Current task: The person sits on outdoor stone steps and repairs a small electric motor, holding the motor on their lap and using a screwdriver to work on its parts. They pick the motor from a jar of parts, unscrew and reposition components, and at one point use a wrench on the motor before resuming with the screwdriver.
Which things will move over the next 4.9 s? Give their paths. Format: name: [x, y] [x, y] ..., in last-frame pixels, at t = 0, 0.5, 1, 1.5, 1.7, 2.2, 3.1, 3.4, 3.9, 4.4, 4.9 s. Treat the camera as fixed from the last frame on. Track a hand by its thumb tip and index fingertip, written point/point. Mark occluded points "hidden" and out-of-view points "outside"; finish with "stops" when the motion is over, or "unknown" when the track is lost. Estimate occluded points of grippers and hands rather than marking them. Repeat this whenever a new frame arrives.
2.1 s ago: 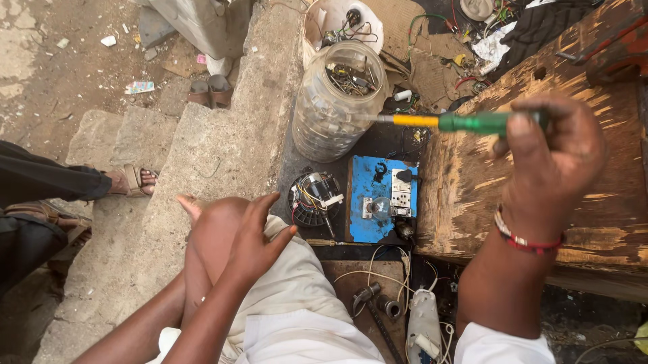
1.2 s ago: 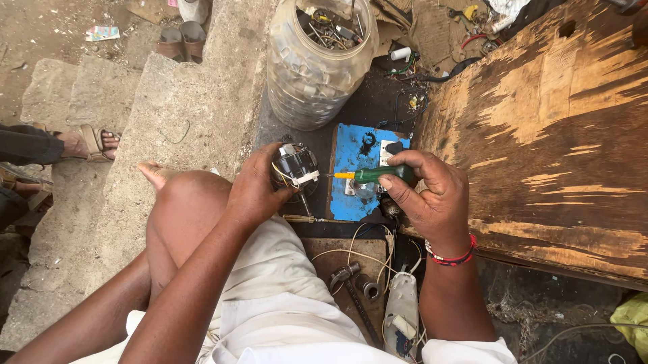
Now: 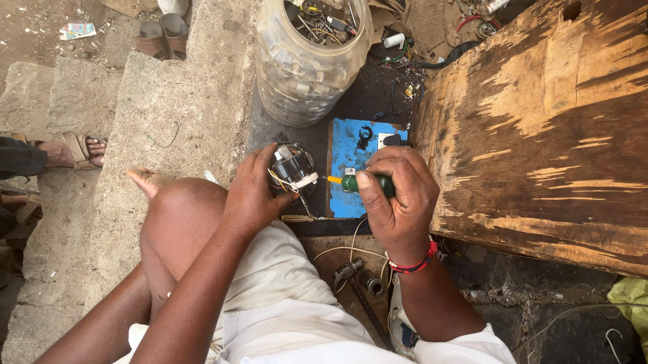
green and yellow screwdriver: [345, 182] [309, 157] [339, 153] [343, 156] [353, 171] [370, 192] [358, 189] [359, 189] [348, 184] [318, 188] [331, 187]
small electric motor: [293, 169] [272, 153] [280, 151] [285, 159] [286, 165] [291, 168] [285, 170] [285, 170] [275, 174] [264, 178] [264, 178]
left hand: [295, 197]/[273, 143] [280, 191]/[247, 124] [286, 182]/[252, 130] [291, 188]/[262, 138] [294, 195]/[261, 140] [298, 197]/[269, 145] [292, 199]/[261, 147] [295, 200]/[261, 146] [289, 203]/[254, 150] [280, 206]/[247, 150] [279, 207]/[244, 149]
right hand: [361, 173]/[372, 174] [370, 155]/[349, 168] [411, 158]/[381, 171] [398, 154]/[374, 168] [374, 173]/[373, 174] [381, 184]/[390, 184] [352, 179]/[369, 178] [354, 192]/[378, 182] [355, 189]/[372, 174] [321, 192]/[345, 179] [336, 192]/[355, 176]

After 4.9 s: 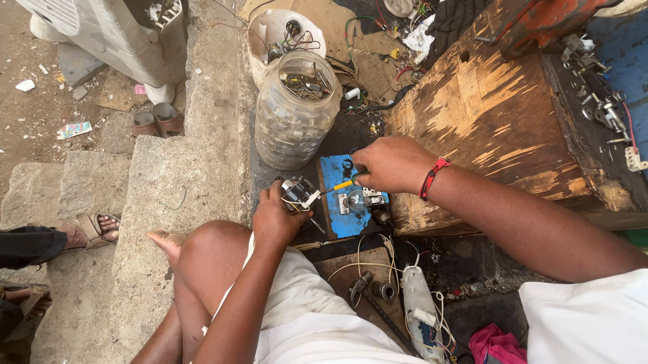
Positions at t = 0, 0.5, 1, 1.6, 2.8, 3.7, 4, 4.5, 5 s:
right hand: [358, 183]/[368, 172] [351, 185]/[360, 174] [369, 176]/[361, 162] [374, 169]/[368, 157] [377, 171]/[374, 158] [376, 179]/[366, 171] [364, 188]/[366, 173] [359, 180]/[371, 170] [355, 181]/[363, 168]

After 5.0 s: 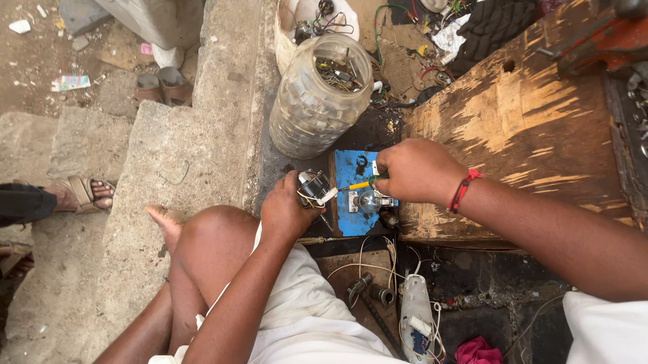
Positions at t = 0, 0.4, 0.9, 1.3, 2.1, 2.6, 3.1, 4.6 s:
green and yellow screwdriver: [370, 183] [369, 185] [373, 185] [375, 185] [372, 212] [367, 211] [368, 209] [314, 172]
small electric motor: [314, 188] [315, 188] [317, 190] [312, 192] [315, 197] [314, 198] [313, 195] [302, 197]
left hand: [323, 211]/[295, 169] [324, 211]/[296, 170] [327, 213]/[298, 171] [323, 211]/[284, 169] [316, 211]/[290, 172] [312, 206]/[290, 172] [313, 209]/[286, 173] [301, 213]/[292, 186]
right hand: [378, 187]/[388, 173] [379, 192]/[391, 180] [383, 194]/[396, 180] [385, 192]/[396, 178] [399, 220]/[395, 201] [391, 217]/[388, 200] [393, 213]/[389, 195] [327, 169]/[330, 150]

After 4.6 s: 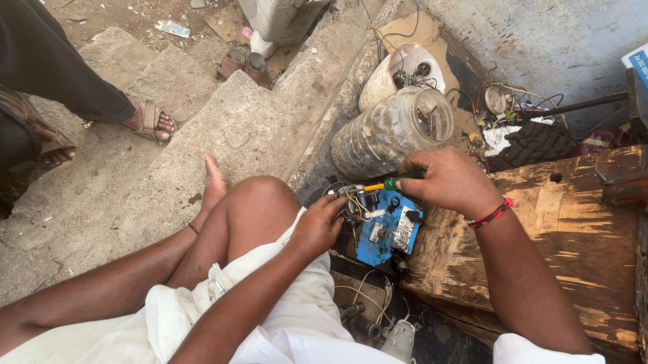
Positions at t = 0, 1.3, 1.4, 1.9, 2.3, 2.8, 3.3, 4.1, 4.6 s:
green and yellow screwdriver: [386, 185] [385, 187] [384, 187] [375, 192] [380, 192] [376, 190] [374, 185] [384, 187] [435, 185]
left hand: [348, 216]/[351, 191] [347, 214]/[337, 179] [349, 216]/[337, 178] [349, 215]/[336, 176] [355, 225]/[336, 174] [358, 220]/[339, 175] [355, 218]/[341, 177] [359, 222]/[343, 179] [367, 217]/[351, 177]
right hand: [400, 187]/[406, 174] [397, 183]/[409, 178] [397, 182]/[409, 178] [385, 188]/[401, 185] [392, 186]/[410, 187] [385, 186]/[404, 186] [384, 183]/[400, 177] [396, 189]/[408, 179] [452, 194]/[455, 185]

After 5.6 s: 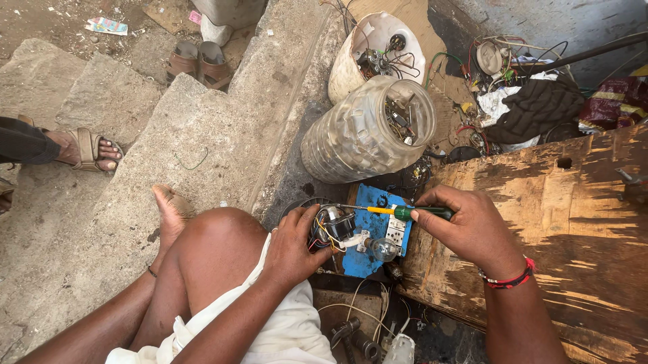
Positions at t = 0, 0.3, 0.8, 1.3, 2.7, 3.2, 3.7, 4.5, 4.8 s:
green and yellow screwdriver: [395, 212] [392, 213] [394, 210] [392, 209] [383, 218] [392, 222] [393, 225] [390, 218] [389, 212]
right hand: [416, 217]/[421, 211] [411, 215]/[418, 207] [405, 216]/[416, 207] [401, 215]/[415, 207] [393, 230]/[409, 224] [402, 239]/[411, 227] [410, 241]/[422, 227] [399, 229]/[406, 214] [392, 221]/[397, 206]

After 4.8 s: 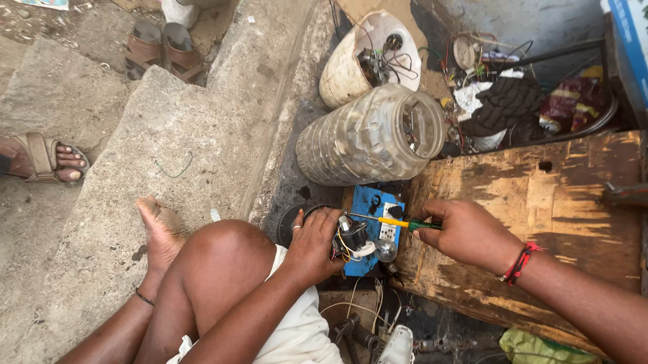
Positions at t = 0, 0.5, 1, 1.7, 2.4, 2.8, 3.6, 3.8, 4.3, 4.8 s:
green and yellow screwdriver: [409, 224] [405, 226] [412, 236] [424, 247] [431, 271] [430, 271] [422, 265] [420, 263] [430, 273] [410, 277]
small electric motor: [350, 238] [352, 238] [351, 236] [345, 242] [353, 265] [354, 264] [351, 252] [347, 246] [349, 246] [345, 253]
left hand: [344, 262]/[339, 211] [341, 264]/[339, 212] [342, 261]/[340, 210] [346, 264]/[344, 214] [337, 280]/[350, 237] [339, 282]/[351, 236] [345, 275]/[348, 225] [344, 270]/[347, 219] [357, 282]/[342, 214] [243, 311]/[185, 276]
right hand: [415, 234]/[415, 217] [415, 238]/[414, 224] [431, 254]/[419, 235] [444, 248]/[445, 237] [445, 287]/[448, 274] [440, 281]/[445, 275] [429, 278]/[438, 269] [429, 277]/[435, 265] [439, 286]/[443, 268] [411, 293]/[409, 277]

